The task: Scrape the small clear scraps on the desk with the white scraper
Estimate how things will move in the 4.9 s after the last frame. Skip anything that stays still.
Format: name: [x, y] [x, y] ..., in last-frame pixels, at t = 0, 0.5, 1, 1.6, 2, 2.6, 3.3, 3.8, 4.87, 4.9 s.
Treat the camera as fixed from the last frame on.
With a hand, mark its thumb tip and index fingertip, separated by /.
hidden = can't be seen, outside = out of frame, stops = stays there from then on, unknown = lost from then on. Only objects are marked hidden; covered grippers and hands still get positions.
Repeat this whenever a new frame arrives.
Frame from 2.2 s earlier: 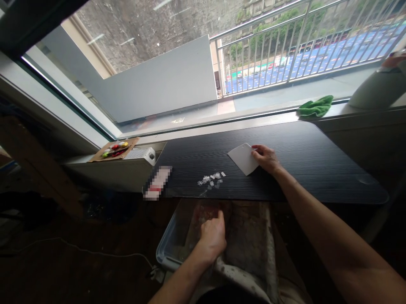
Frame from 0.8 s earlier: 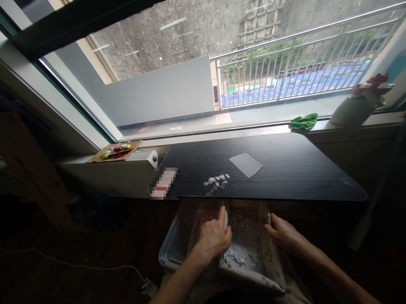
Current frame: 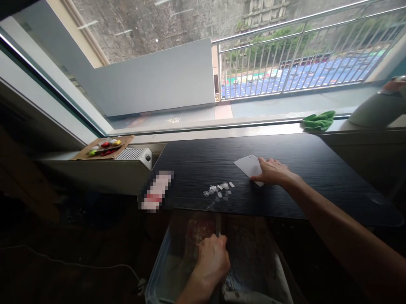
white plastic scraper: [251, 169] [261, 179] [234, 204] [231, 206] [228, 214] [221, 193] [218, 199] [216, 196] [248, 186] [248, 186]
patterned fabric basket: [252, 262] [263, 262] [263, 261] [263, 262] [264, 266] [264, 260] [265, 259] [264, 259] [256, 258] [256, 258]
clear plastic bin: [184, 258] [194, 259] [198, 257] [198, 256] [199, 257] [199, 257] [199, 256] [198, 256] [190, 258] [190, 258]
left hand: [222, 252]/[224, 250] [232, 260]/[233, 250] [236, 260]/[236, 250] [237, 257]/[237, 249] [237, 257]/[237, 250] [237, 258]/[235, 247] [237, 257]/[236, 248] [237, 257]/[236, 247] [227, 257]/[228, 250] [226, 256]/[227, 250]
right hand: [250, 177]/[258, 163] [271, 180]/[269, 178] [246, 205]/[239, 200] [244, 209]/[237, 204] [243, 216]/[235, 211] [230, 194]/[224, 190] [230, 199]/[224, 195] [225, 198]/[218, 193] [258, 189]/[252, 183] [260, 188]/[254, 182]

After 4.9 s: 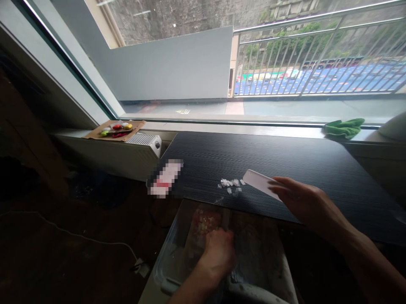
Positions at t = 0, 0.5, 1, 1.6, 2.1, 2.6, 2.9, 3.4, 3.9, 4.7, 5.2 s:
white plastic scraper: [263, 185] [269, 187] [279, 193] [284, 210] [263, 184] [263, 182] [264, 183] [257, 176] [255, 176] [261, 179] [270, 187]
clear plastic bin: [192, 247] [191, 245] [188, 246] [187, 242] [190, 237] [189, 240] stops
left hand: [228, 251]/[229, 245] [227, 246]/[228, 242] [223, 242]/[225, 240] stops
right hand: [276, 188]/[269, 182] [277, 187]/[270, 183] [288, 193]/[283, 189] [291, 208]/[284, 205] [273, 186]/[265, 182] [271, 181]/[264, 178] [269, 181]/[264, 179] [267, 177]/[260, 174] [264, 177]/[256, 174] [270, 179]/[264, 176] unknown

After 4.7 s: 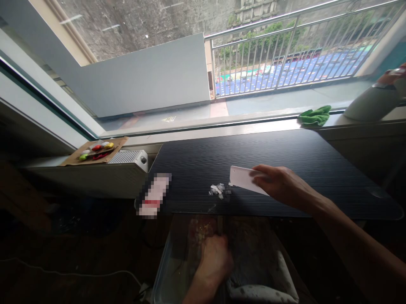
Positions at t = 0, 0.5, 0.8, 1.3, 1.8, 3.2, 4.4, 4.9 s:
white plastic scraper: [248, 180] [257, 187] [262, 191] [265, 198] [269, 207] [236, 189] [235, 195] [231, 204]
patterned fabric basket: [257, 260] [257, 259] [257, 259] [250, 255] [251, 255] [276, 261] stops
clear plastic bin: [190, 259] [188, 258] [188, 259] [184, 260] [185, 260] [209, 259] stops
left hand: [223, 251]/[224, 248] [222, 250]/[224, 248] [221, 249]/[224, 248] [215, 243]/[220, 243] [215, 244]/[220, 245] [247, 256]/[244, 249] stops

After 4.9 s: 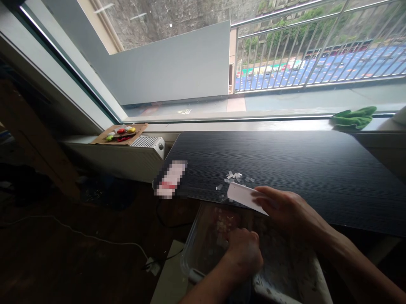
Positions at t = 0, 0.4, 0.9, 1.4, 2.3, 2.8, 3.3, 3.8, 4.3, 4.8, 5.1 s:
white plastic scraper: [247, 198] [250, 199] [245, 194] [255, 201] [249, 194] [244, 193] [241, 200] [247, 191] stops
right hand: [259, 198]/[252, 194] [262, 202]/[255, 197] [256, 196]/[249, 191] [262, 198]/[257, 195] [255, 190]/[250, 188] [249, 189]/[244, 186] [247, 193]/[242, 192] [252, 185]/[247, 183] [254, 186]/[249, 183] [254, 186]/[249, 184] [251, 184]/[247, 181]

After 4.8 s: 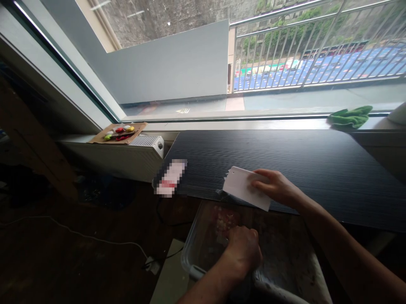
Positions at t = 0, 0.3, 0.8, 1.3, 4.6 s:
white plastic scraper: [247, 187] [246, 187] [244, 186] [240, 187] [261, 176]
patterned fabric basket: [287, 260] [286, 260] [286, 259] [286, 259] [270, 231]
clear plastic bin: [216, 243] [216, 243] [216, 243] [217, 242] [206, 248]
left hand: [255, 248]/[252, 242] [255, 250]/[253, 244] [255, 250]/[253, 245] [256, 250]/[253, 245] [250, 259]/[246, 253]
right hand: [254, 183]/[249, 181] [251, 182]/[247, 179] [250, 182]/[246, 178] [244, 182]/[241, 180] [269, 183]/[261, 179]

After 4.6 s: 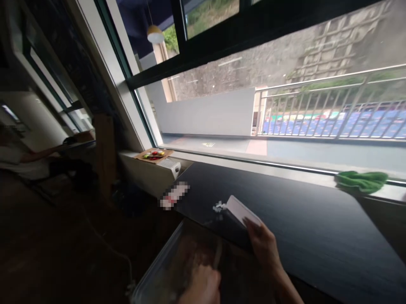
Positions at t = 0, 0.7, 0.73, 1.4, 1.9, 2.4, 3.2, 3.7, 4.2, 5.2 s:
white plastic scraper: [243, 214] [242, 222] [241, 223] [237, 220] [236, 222] [235, 221] [232, 220] [226, 222] [232, 217] [240, 206]
patterned fabric basket: [244, 279] [222, 290] [223, 291] [243, 302] [245, 301] [239, 298] [237, 301] [237, 301] [239, 302] [225, 292]
clear plastic bin: [179, 269] [162, 259] [163, 259] [183, 263] [184, 262] [179, 261] [178, 260] [178, 261] [179, 260] [168, 259]
left hand: [214, 299]/[215, 294] [193, 272]/[200, 272] [194, 272]/[200, 273] [215, 281]/[217, 279] [216, 281]/[217, 279] [211, 274]/[213, 275] [209, 273]/[211, 274] [209, 274]/[211, 275] [211, 273]/[213, 274] [198, 270]/[201, 271]
right hand: [246, 222]/[245, 218] [244, 228]/[247, 224] [243, 228]/[247, 225] [240, 226]/[243, 223] [240, 227]/[241, 224] [237, 226]/[239, 223] [234, 228]/[235, 223] [230, 226]/[232, 222] [233, 225]/[236, 221] [241, 213]/[245, 209]

